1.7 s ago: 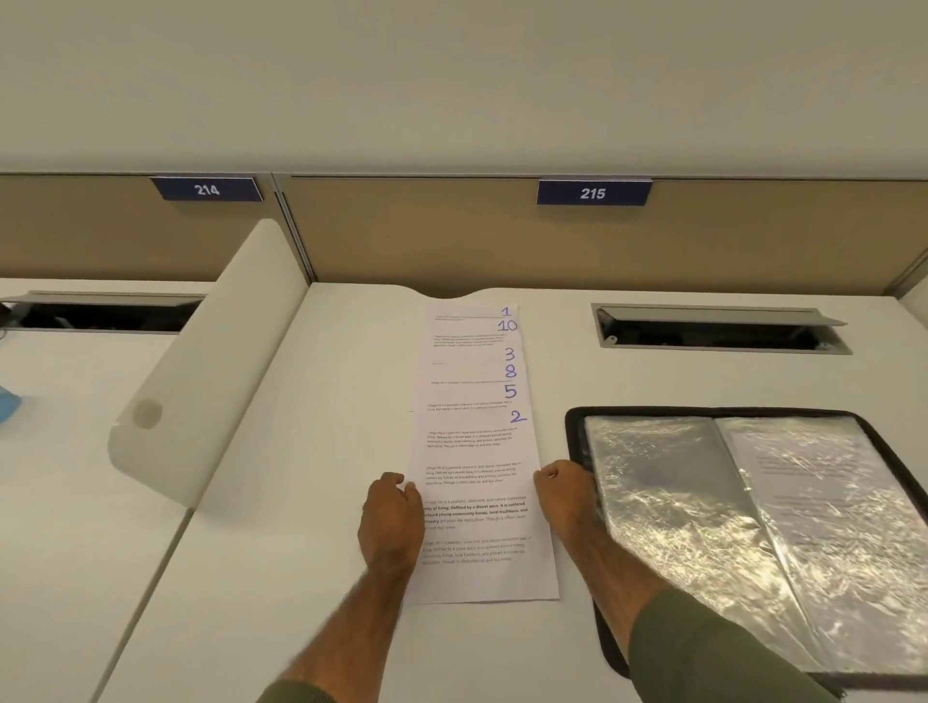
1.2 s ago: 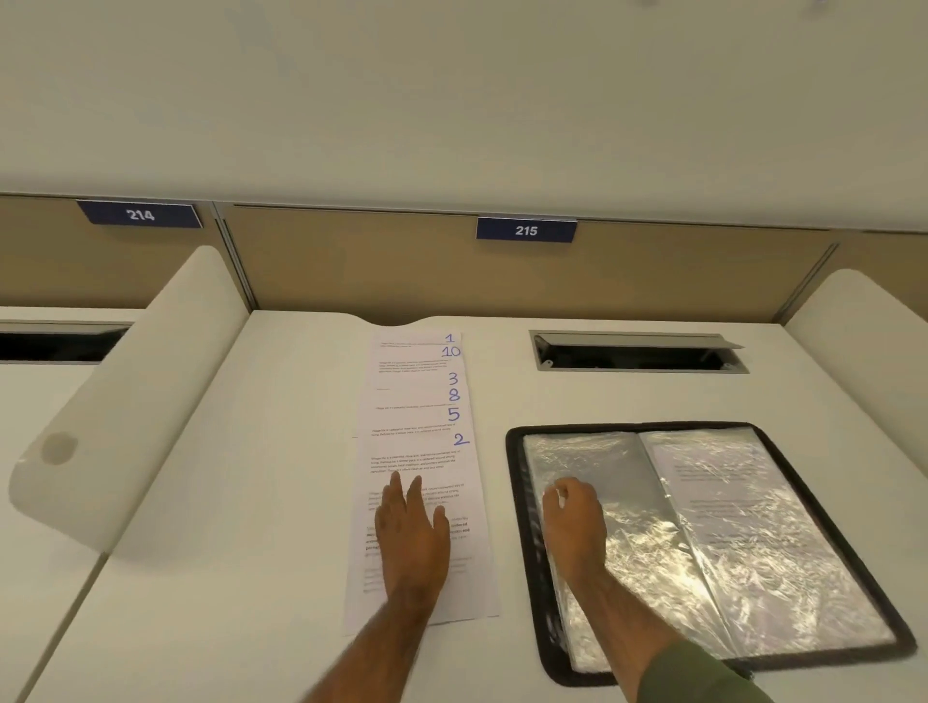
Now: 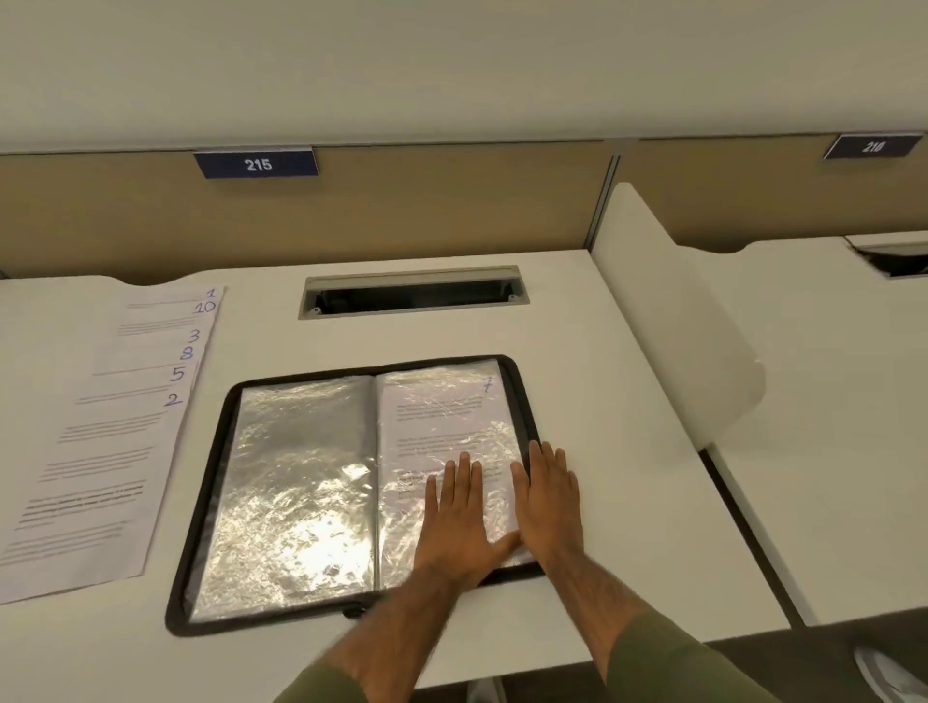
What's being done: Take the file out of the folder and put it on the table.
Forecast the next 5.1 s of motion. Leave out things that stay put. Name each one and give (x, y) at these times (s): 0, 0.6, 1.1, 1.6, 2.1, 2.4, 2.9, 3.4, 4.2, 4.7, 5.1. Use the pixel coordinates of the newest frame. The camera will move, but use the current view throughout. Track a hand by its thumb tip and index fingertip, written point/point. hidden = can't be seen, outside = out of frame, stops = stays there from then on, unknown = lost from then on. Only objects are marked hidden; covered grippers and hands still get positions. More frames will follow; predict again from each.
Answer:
clear plastic sleeve: (452, 467) (452, 467) (454, 469) (459, 466) (455, 467) (459, 464) (364, 464) (300, 494) (300, 473) stops
left hand: (526, 530)/(476, 463) (509, 503)/(481, 458) (498, 499)/(497, 463) (487, 448)/(464, 417) (530, 433)/(489, 392) (484, 407)/(475, 398) (342, 409)/(330, 416) (234, 452)/(226, 457) (378, 409)/(365, 370) (432, 378)/(427, 354) (434, 373)/(428, 371)
right hand: (521, 464)/(538, 440) (506, 428)/(508, 421) (515, 417)/(515, 420) (499, 441)/(509, 459) (515, 492)/(523, 497) (487, 480)/(498, 495) (477, 461)/(493, 436) (455, 471)/(478, 439) (463, 425)/(486, 387) (478, 386)/(489, 352) (485, 367)/(489, 347)

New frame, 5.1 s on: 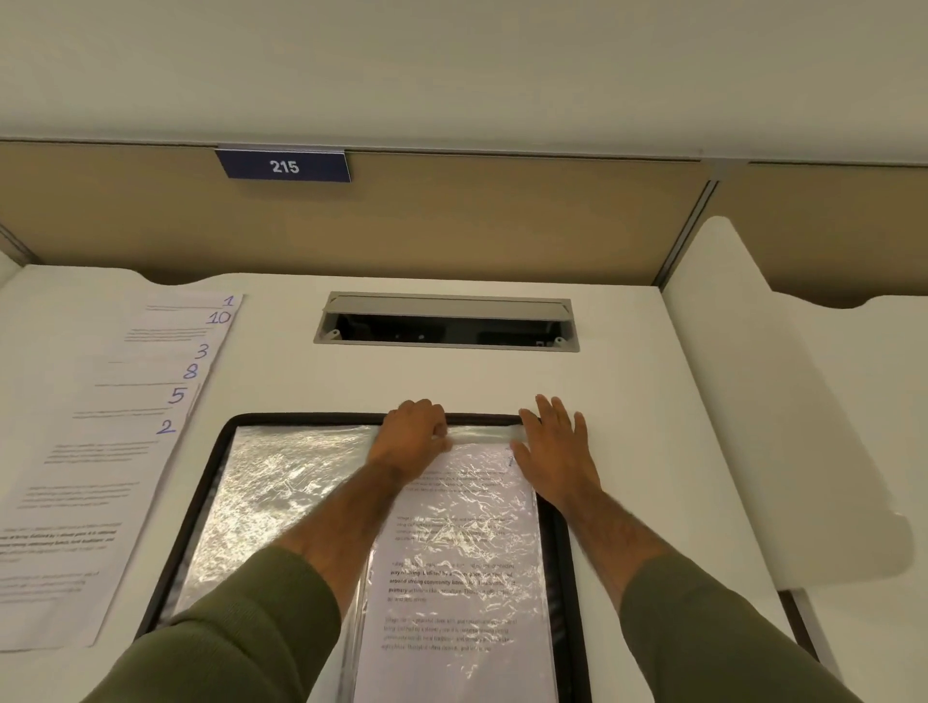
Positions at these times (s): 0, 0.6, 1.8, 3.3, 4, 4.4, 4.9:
printed sheet marked 7: (460, 558) (460, 558) (460, 558) (468, 352) (353, 362) (129, 455) (19, 565)
left hand: (452, 438)/(444, 435) (450, 437)/(456, 419) (460, 437)/(461, 439) (441, 254)/(439, 253) (288, 361)/(276, 356) (77, 448)/(87, 453) outside
right hand: (514, 437)/(522, 409) (514, 438)/(516, 422) (516, 418)/(517, 421) (518, 373)/(519, 385) (404, 341)/(402, 351) (170, 423)/(179, 442) (100, 558)/(92, 573)

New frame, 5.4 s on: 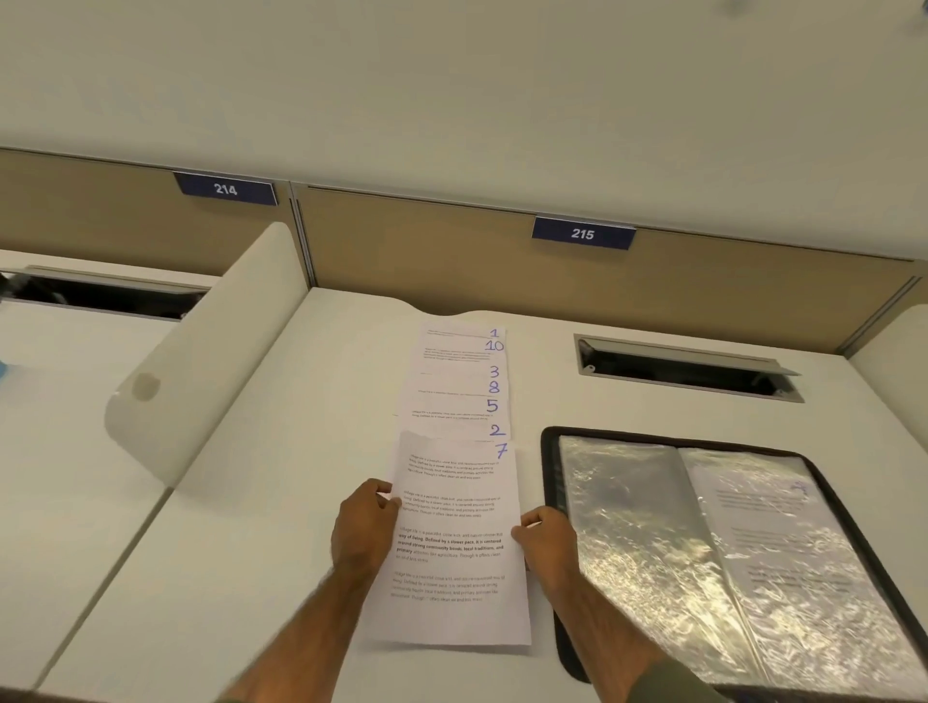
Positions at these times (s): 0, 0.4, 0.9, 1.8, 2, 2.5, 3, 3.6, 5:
left hand: (393, 498)/(392, 493) (385, 502)/(384, 490) (391, 502)/(388, 489) (480, 526)/(463, 483) (535, 537)/(516, 489) (778, 592)/(739, 530) (904, 632)/(830, 553) (917, 641)/(845, 565) (880, 526)/(817, 492)
right hand: (516, 534)/(518, 532) (511, 528)/(513, 523) (524, 529)/(523, 526) (597, 556)/(612, 543) (655, 576)/(677, 562) (820, 609)/(828, 603) (898, 589)/(900, 556) (820, 507)/(825, 461) (871, 599)/(855, 556)

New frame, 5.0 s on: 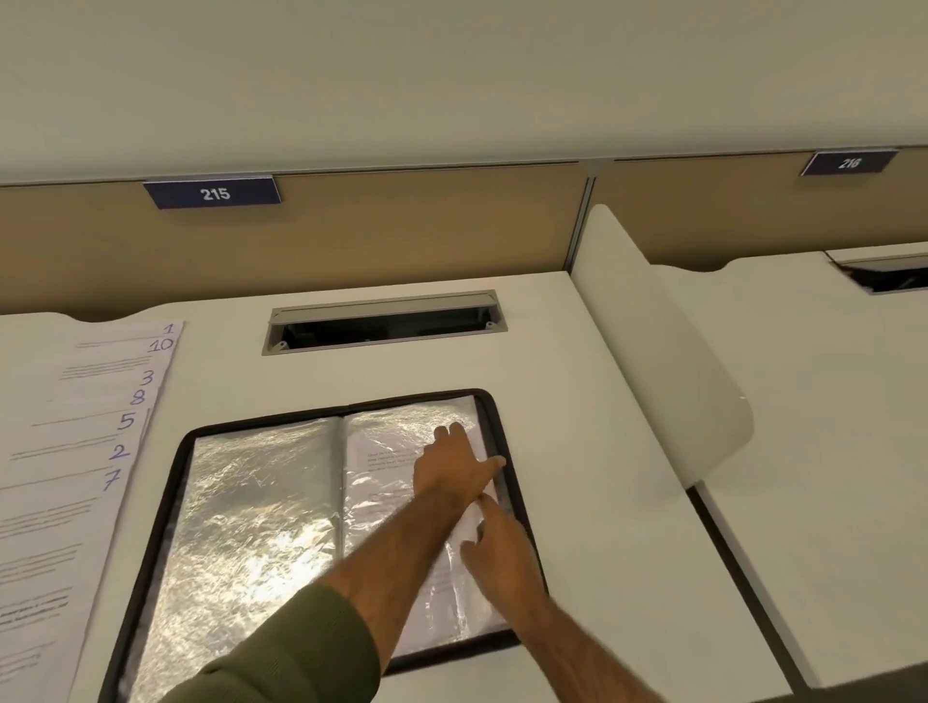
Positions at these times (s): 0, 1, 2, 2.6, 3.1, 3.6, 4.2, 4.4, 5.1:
printed sheet marked 4: (413, 515) (413, 515) (413, 515) (413, 515) (413, 515) (413, 515) (413, 515) (413, 515) (418, 488)
clear plastic sleeve: (420, 515) (267, 553) (247, 533) stops
left hand: (496, 456)/(456, 432) (200, 504)/(193, 512) (391, 455)/(376, 411) (402, 413)/(397, 407) (412, 410)/(411, 408) (412, 404)/(412, 404) (406, 399)/(405, 410) (412, 409)/(414, 412) (412, 403)/(410, 402)
right hand: (465, 540)/(465, 496) (396, 526)/(427, 504) (439, 454)/(458, 410) (471, 419)/(468, 386) (459, 397)/(463, 389) (465, 394)/(466, 394) (461, 391)/(461, 392) (457, 388)/(460, 390) (459, 371)/(464, 375)

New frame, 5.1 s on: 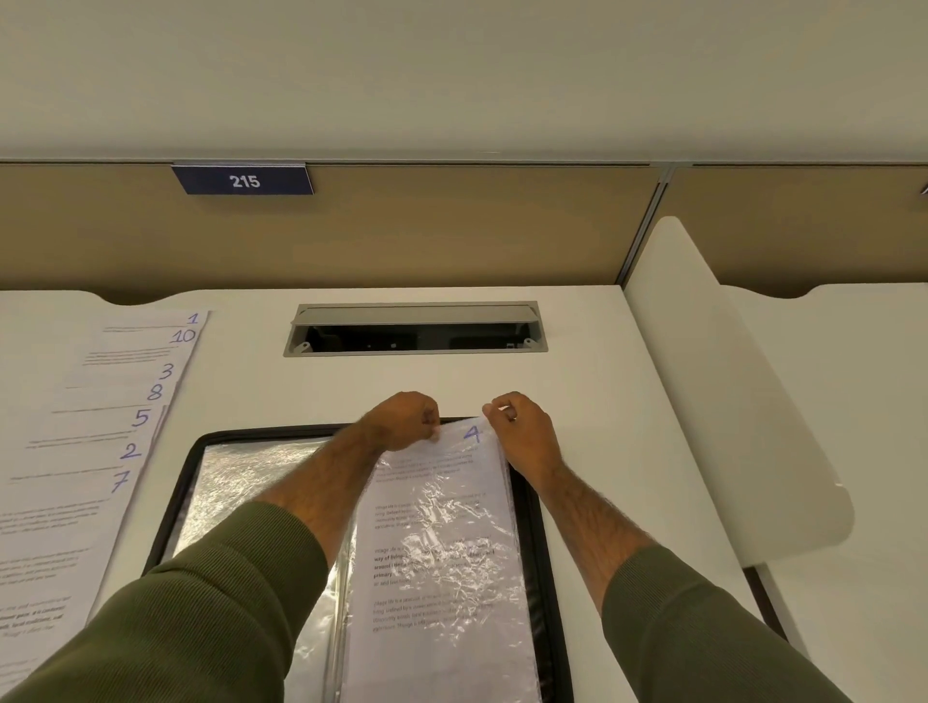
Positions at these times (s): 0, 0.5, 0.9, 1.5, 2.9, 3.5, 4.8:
printed sheet marked 4: (432, 529) (433, 412) (439, 332) (416, 331) outside (2, 653) outside
left hand: (434, 431)/(431, 430) (422, 323)/(427, 326) (413, 248)/(414, 245) (343, 329)/(356, 331) outside outside (305, 646)/(305, 551)
right hand: (489, 404)/(494, 406) (495, 400)/(497, 410) (491, 342)/(493, 356) (484, 334)/(480, 344) (55, 649)/(34, 670) (58, 643)/(48, 654) (435, 621)/(453, 596)

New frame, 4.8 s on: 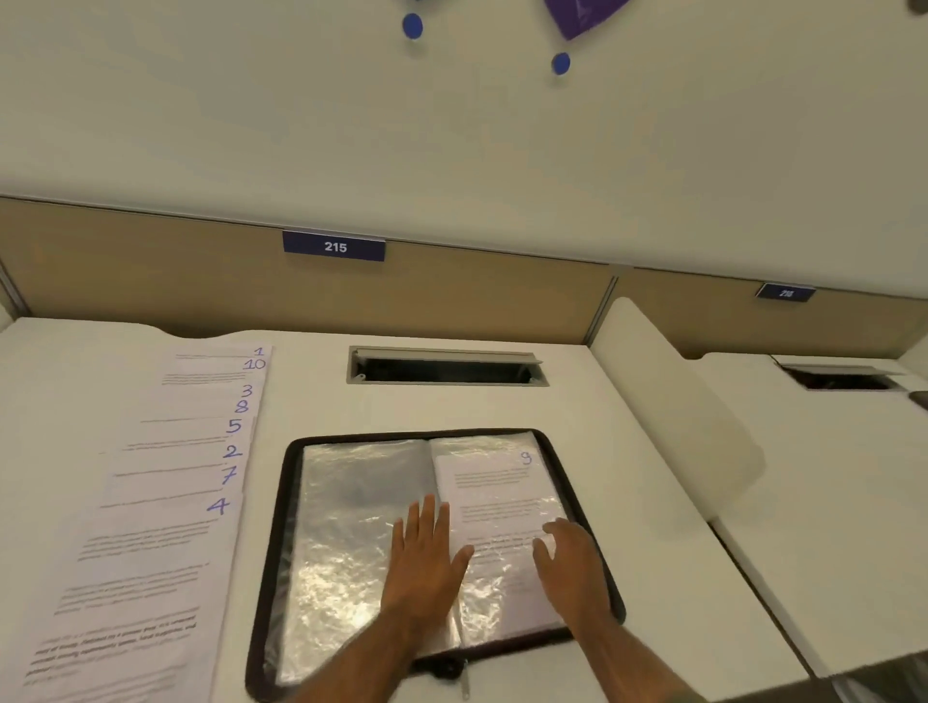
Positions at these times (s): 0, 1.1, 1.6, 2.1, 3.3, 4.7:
clear plastic sleeve: (505, 532) (505, 532) (512, 531) (514, 531) (508, 524) (380, 538)
left hand: (477, 544)/(446, 496) (569, 559)/(544, 536) (575, 512)/(549, 483) (567, 473)/(533, 457) (509, 493)/(499, 503) (499, 470)/(485, 435)
right hand: (544, 539)/(548, 527) (559, 459)/(557, 471) (554, 484)/(559, 493) (551, 536)/(552, 496) (552, 500)/(547, 489) (531, 468)/(534, 438)

